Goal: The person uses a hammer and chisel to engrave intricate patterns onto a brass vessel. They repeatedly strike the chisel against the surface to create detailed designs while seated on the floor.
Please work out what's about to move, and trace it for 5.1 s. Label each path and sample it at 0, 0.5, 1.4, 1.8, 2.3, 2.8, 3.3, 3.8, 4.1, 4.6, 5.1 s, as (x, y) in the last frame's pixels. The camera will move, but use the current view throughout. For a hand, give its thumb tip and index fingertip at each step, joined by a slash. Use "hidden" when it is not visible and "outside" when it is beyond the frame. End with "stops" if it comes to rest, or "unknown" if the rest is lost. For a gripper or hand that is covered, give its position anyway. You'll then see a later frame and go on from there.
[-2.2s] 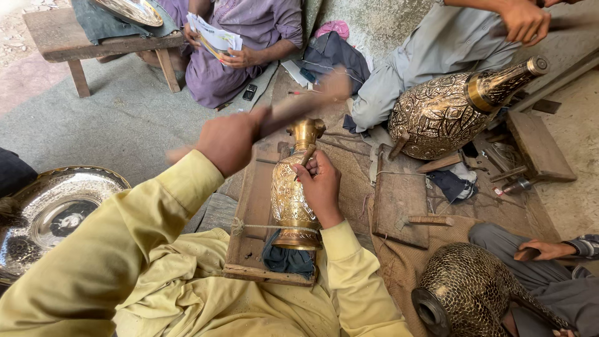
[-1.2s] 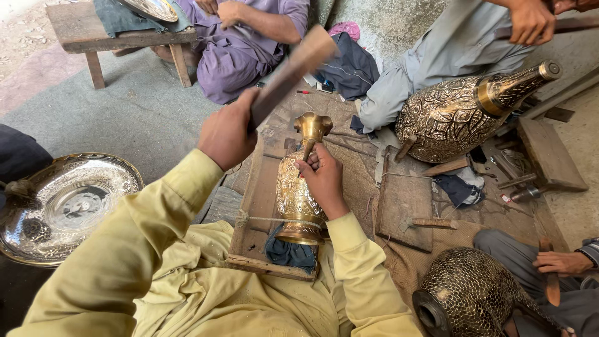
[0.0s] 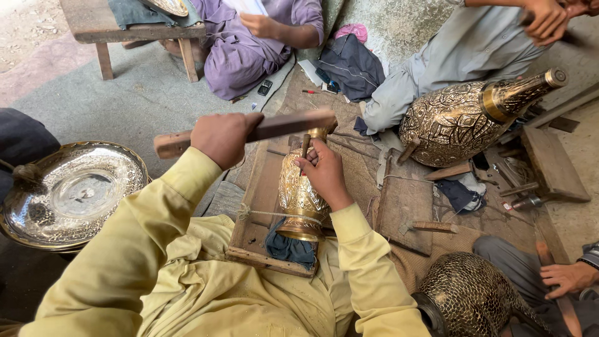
flat wooden mallet bar: (247, 132) (243, 142) (245, 121) (252, 119) (247, 116) (239, 113) (237, 116) (235, 123) (231, 121) (233, 124) (234, 134)
left hand: (243, 133)/(258, 119) (236, 147)/(252, 120) (233, 148)/(234, 115) (234, 149)/(243, 133) (236, 148)/(245, 126) (233, 150)/(237, 123) (234, 148)/(234, 119) (234, 153)/(231, 128) (237, 157)/(231, 129) (230, 161)/(232, 133) (230, 164)/(231, 138)
right hand: (296, 160)/(305, 155) (294, 164)/(298, 147) (296, 162)/(305, 138) (293, 162)/(300, 145) (293, 164)/(299, 149) (293, 166)/(297, 146) (293, 166)/(295, 148) (292, 166)/(294, 152) stops

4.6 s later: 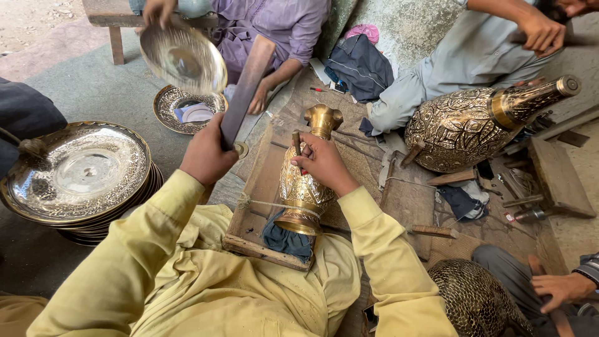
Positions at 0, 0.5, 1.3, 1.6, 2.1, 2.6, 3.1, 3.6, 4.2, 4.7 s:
flat wooden mallet bar: (236, 112) (236, 122) (234, 128) (237, 153) (237, 157) (239, 158) (239, 159) (240, 152) (242, 142) (244, 147)
left hand: (230, 149)/(234, 122) (230, 153)/(232, 126) (224, 164)/(233, 139) (224, 163)/(232, 137) (227, 165)/(233, 136) (227, 167)/(234, 138) (229, 163)/(236, 137) (232, 161)/(238, 135) (228, 163)/(231, 134) (232, 166)/(234, 138)

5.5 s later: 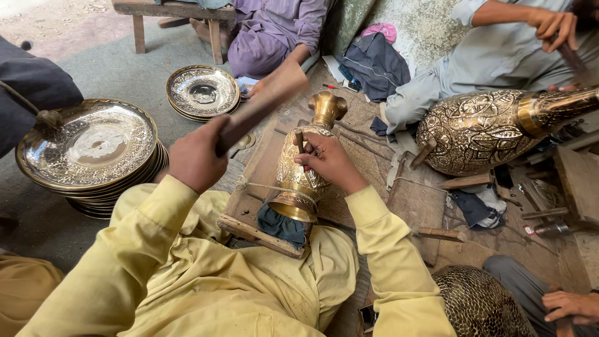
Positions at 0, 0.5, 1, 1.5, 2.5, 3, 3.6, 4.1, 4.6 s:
flat wooden mallet bar: (239, 125) (244, 135) (244, 143) (240, 152) (240, 137) (234, 130) (248, 159) (252, 146) (248, 134)
small metal chisel: (301, 146) (303, 149) (303, 149) (304, 155) (303, 157) (303, 158) (303, 163) stops
left hand: (226, 150)/(229, 122) (231, 150)/(238, 121) (231, 155)/(241, 128) (228, 157)/(237, 127) (231, 163)/(238, 133) (236, 160)/(234, 128) (233, 161)/(244, 135) (235, 159)/(247, 134) (238, 160)/(248, 132)
right hand: (295, 159)/(294, 144) (297, 160)/(297, 147) (297, 162)/(298, 148) (297, 164)/(297, 151) (298, 170)/(297, 156) stops

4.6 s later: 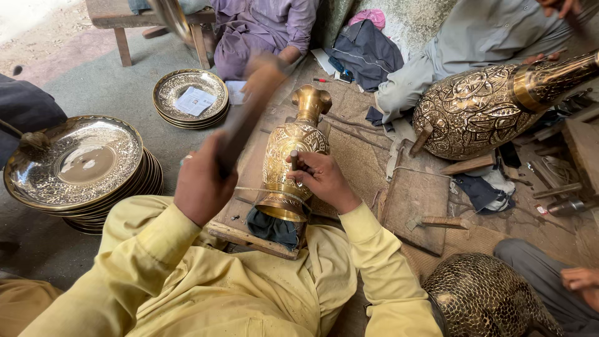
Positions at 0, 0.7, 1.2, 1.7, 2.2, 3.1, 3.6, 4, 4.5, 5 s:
flat wooden mallet bar: (234, 140) (253, 141) (242, 139) (243, 142) (233, 155) (253, 156) (236, 132) (228, 136) (225, 93) (231, 120)
small metal chisel: (295, 164) (297, 166) (297, 168) (296, 169) (315, 160) (350, 141) (321, 123) (302, 120) (300, 121) (289, 121)
left hand: (227, 168)/(234, 138) (236, 164)/(238, 131) (239, 163)/(242, 135) (236, 165)/(243, 139) (216, 173)/(223, 147) (269, 162)/(267, 150) (248, 159)/(240, 136) (210, 147)/(231, 124) (222, 97)/(241, 71) (220, 143)/(225, 105)
right hand: (291, 174)/(290, 161) (292, 178)/(292, 165) (294, 174)/(292, 163) (293, 177)/(291, 166) (305, 167)/(308, 165) (341, 139)/(347, 132) (305, 131)/(315, 113) (290, 131)/(304, 123) (288, 126)/(299, 121) (287, 137)/(283, 122)

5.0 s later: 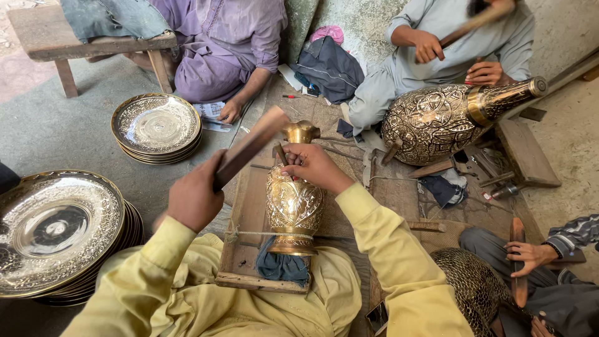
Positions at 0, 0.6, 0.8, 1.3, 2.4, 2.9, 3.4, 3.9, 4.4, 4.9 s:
flat wooden mallet bar: (229, 165) (198, 176) (198, 171) (217, 149) (233, 124) (238, 138) (233, 140) (235, 138) (230, 157) (230, 124)
small metal chisel: (284, 157) (273, 157) (272, 156) (279, 152) (286, 147) (290, 148) (290, 150) (294, 150) (320, 157) (320, 158)
left hand: (220, 188)/(221, 151) (208, 205)/(199, 170) (206, 199)/(197, 161) (215, 174)/(218, 140) (220, 153)/(230, 130) (226, 148)/(242, 129) (228, 146)/(243, 125) (228, 142)/(248, 124) (229, 160)/(238, 151) (246, 126)/(250, 122)
right hand: (284, 173)/(278, 159) (277, 173)/(268, 158) (275, 171)/(270, 158) (278, 166)/(275, 156) (280, 163)/(283, 153) (283, 163)/(285, 152) (285, 164)/(287, 154) (285, 165)/(288, 152) (308, 159)/(319, 148) (307, 161)/(318, 151)

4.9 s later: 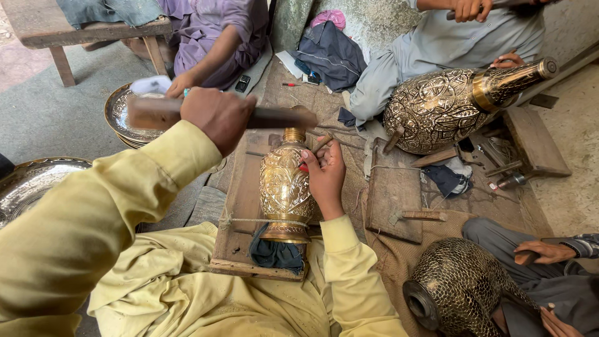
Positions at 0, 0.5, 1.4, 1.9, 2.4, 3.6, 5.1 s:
flat wooden mallet bar: (223, 114) (275, 125) (286, 113) (262, 114) (247, 110) (248, 115) (244, 147)
small metal chisel: (318, 148) (325, 159) (324, 154) (316, 150) (313, 146) (307, 143) (336, 165)
left hand: (239, 115)/(244, 111) (292, 126)/(299, 108) (296, 114)/(297, 112) (276, 111)/(282, 109) (265, 106)/(268, 107) (251, 116)/(271, 100) (241, 174)/(238, 142)
right hand: (304, 151)/(316, 140) (308, 155)/(320, 161) (307, 153)/(317, 158) (301, 154)/(311, 151) (299, 154)/(307, 147) (294, 152)/(302, 145) (322, 159)/(331, 160)

